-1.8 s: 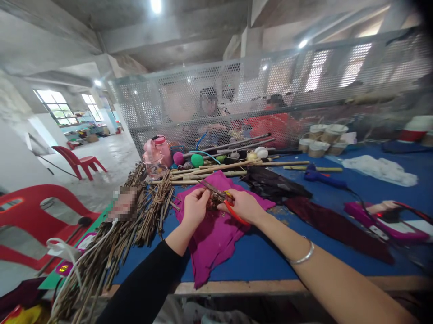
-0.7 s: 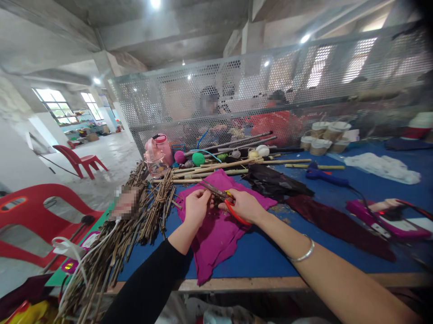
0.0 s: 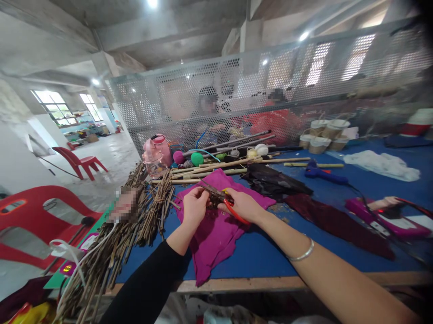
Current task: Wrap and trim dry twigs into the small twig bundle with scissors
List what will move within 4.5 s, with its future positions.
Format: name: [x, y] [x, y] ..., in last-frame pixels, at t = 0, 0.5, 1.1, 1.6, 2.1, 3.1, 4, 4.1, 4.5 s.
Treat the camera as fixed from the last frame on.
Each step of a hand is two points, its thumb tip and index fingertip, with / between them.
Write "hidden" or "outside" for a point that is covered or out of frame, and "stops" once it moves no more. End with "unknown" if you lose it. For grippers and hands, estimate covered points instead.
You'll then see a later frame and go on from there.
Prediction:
red and yellow scissors: [225, 200] [227, 197] [238, 196] [240, 188] [235, 189] [224, 196] stops
short dry twig piece: [209, 195] [209, 193] [213, 193] [228, 199] [224, 197] [213, 194] stops
left hand: [209, 191]/[210, 192] [209, 192]/[211, 192] [212, 194]/[216, 191] [226, 200]/[229, 199] [225, 198]/[227, 195] [214, 191]/[218, 192] [214, 192]/[218, 194] [214, 192]/[218, 193] [214, 191]/[217, 190]
right hand: [218, 206]/[223, 197] [221, 204]/[228, 201] [245, 202]/[243, 202] [231, 194]/[235, 192] [224, 198]/[228, 193] [218, 210]/[223, 197] [219, 209]/[226, 199] stops

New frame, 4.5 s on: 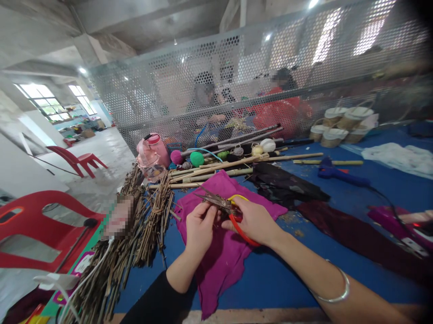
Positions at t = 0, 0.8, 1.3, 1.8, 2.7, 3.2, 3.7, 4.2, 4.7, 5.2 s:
short dry twig piece: [216, 208] [219, 209] [218, 209] [218, 208] [215, 207] [213, 209] [213, 207] [212, 208] [209, 203] [209, 208]
right hand: [226, 221]/[231, 211] [227, 217]/[231, 211] [224, 224]/[229, 211] [225, 222]/[227, 212] [224, 220]/[228, 213] [224, 226]/[226, 214] [223, 222]/[225, 214] [224, 226]/[224, 214] [223, 222]/[223, 210] [223, 229]/[227, 215]

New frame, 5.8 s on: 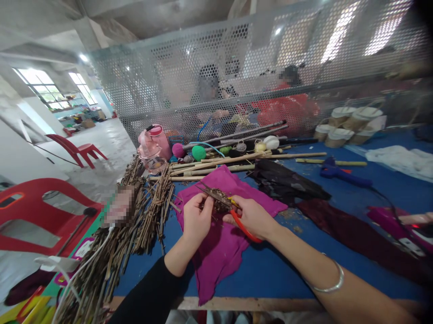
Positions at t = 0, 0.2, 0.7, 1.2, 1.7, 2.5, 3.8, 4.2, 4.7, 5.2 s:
red and yellow scissors: [232, 206] [232, 206] [231, 205] [230, 207] [231, 207] [255, 197] stops
left hand: [212, 197]/[215, 203] [211, 197]/[214, 203] [210, 194]/[213, 200] [214, 197]/[217, 201] [209, 196]/[213, 205] [212, 211]/[215, 212] [234, 195]/[239, 193] [215, 205]/[210, 190] [218, 209]/[214, 178] [215, 203]/[214, 181]
right hand: [223, 218]/[234, 213] [224, 217]/[235, 213] [226, 218]/[229, 206] [225, 222]/[226, 209] [224, 218]/[231, 212] [245, 196]/[256, 202] [246, 194]/[255, 200] [245, 195]/[256, 201] stops

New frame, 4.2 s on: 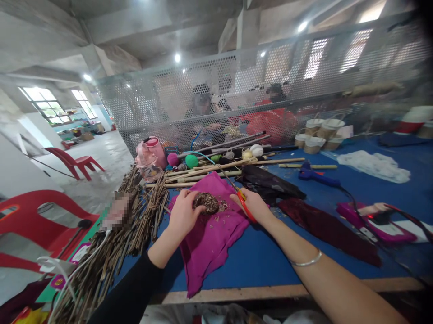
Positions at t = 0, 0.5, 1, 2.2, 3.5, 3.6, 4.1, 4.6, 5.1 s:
red and yellow scissors: [240, 196] [239, 198] [240, 199] [237, 199] [241, 198] [240, 198] [239, 198] [238, 198] [219, 205]
left hand: [204, 206]/[199, 193] [207, 211]/[203, 182] [205, 205]/[204, 186] [201, 205]/[204, 204] [222, 221]/[226, 218] [221, 222]/[226, 218] [153, 215]/[146, 212] [150, 213]/[155, 211] [151, 215]/[152, 204]
right hand: [231, 196]/[241, 202] [231, 197]/[240, 203] [230, 199]/[239, 203] [228, 201]/[239, 204] [231, 197]/[241, 202] [231, 198]/[241, 203] [229, 200]/[240, 205] [229, 200]/[241, 205] [208, 210]/[216, 209]

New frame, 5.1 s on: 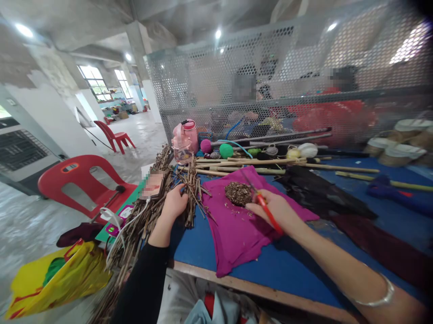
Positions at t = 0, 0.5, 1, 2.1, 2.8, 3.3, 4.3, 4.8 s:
red and yellow scissors: [261, 201] [207, 190] [212, 208] [235, 210] [272, 196] [306, 187] [299, 191] [297, 191]
tied bundle of dry twigs: [191, 192] [186, 194] [184, 194] [180, 194] [193, 188] stops
left hand: [185, 195]/[185, 185] [185, 193]/[187, 191] [188, 189]/[190, 189] [178, 183]/[180, 183] [186, 200]/[179, 194] [187, 197]/[185, 190] [183, 174]/[183, 176] [192, 191]/[190, 189]
right hand: [248, 204]/[256, 204] [200, 178]/[204, 198] [206, 195]/[213, 219] [232, 198]/[237, 222] [276, 188]/[271, 210] [309, 179]/[298, 200] [299, 182]/[291, 202] [298, 183]/[289, 203]

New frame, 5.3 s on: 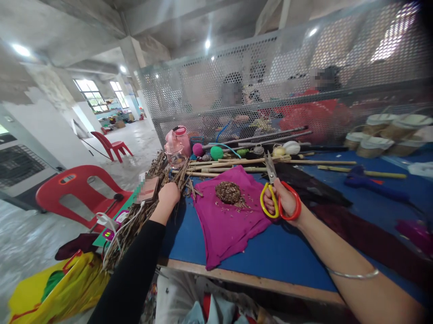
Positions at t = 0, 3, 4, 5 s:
red and yellow scissors: [275, 186] hidden [257, 188] [247, 201]
thin dry twig: hidden [233, 208] [238, 187] [236, 196]
left hand: [179, 190]/[176, 192] [223, 178]/[222, 179] [234, 190]/[236, 188] [238, 195]/[235, 194]

